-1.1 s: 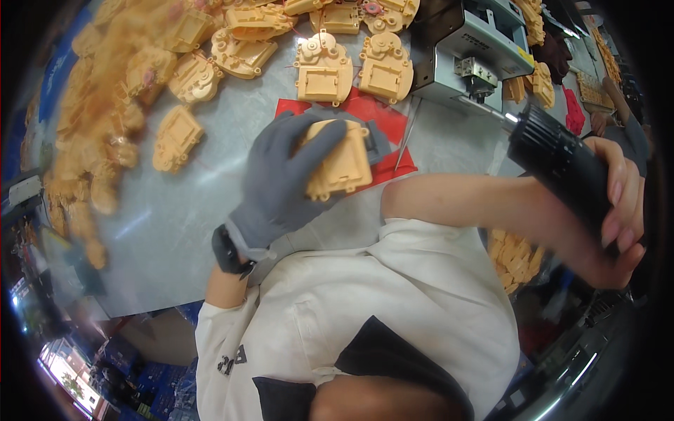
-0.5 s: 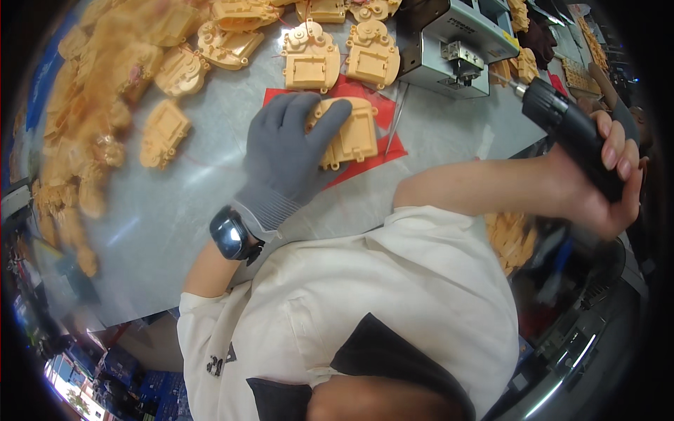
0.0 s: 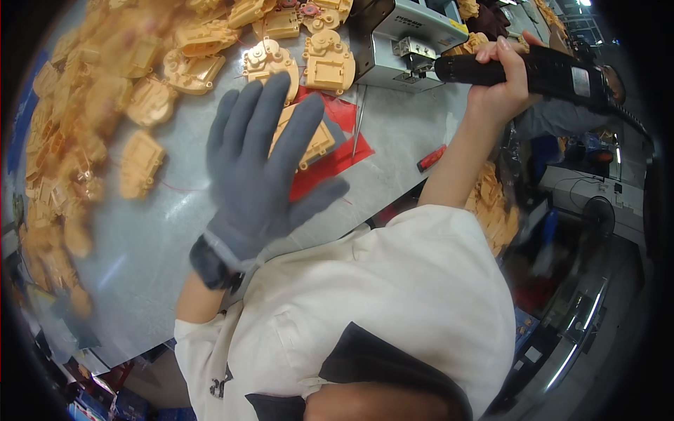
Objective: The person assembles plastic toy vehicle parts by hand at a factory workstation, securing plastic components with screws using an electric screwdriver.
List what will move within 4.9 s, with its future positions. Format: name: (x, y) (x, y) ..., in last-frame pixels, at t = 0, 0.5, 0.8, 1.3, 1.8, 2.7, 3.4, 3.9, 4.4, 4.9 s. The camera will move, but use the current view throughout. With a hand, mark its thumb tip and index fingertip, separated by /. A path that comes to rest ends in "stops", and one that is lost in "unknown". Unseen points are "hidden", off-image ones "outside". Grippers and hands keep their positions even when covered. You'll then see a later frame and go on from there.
black electric screwdriver: (521, 72) (509, 105) (493, 38) (464, 143) (411, 84) (489, 30) (370, 152) (349, 149) (523, 54) (483, 126)
left hand: (338, 178)/(318, 102) (306, 172)/(273, 121) (300, 170)/(274, 122) (297, 174)/(271, 120) (298, 173)/(271, 125) (298, 175)/(277, 127) (302, 173)/(273, 126) (306, 175)/(277, 121) (297, 176)/(271, 130) (302, 173)/(269, 123)
right hand: (500, 43)/(518, 29) (479, 81)/(499, 52) (465, 18)/(485, 10) (420, 152)/(446, 57) (324, 110)/(349, 61) (460, 13)/(478, 7) (303, 172)/(299, 100) (271, 176)/(294, 126) (494, 28)/(516, 14) (434, 124)/(462, 60)

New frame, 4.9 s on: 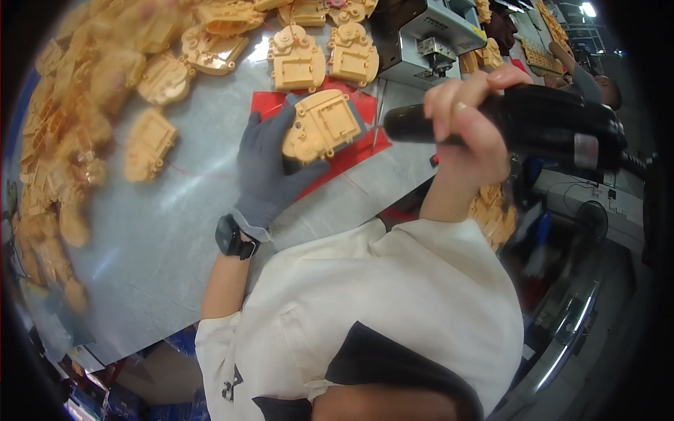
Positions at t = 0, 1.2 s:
black electric screwdriver: (511, 124) (381, 20)
left hand: (322, 163)/(293, 111) (334, 135)/(294, 96)
right hand: (469, 119)/(497, 68) (307, 61)/(317, 10)

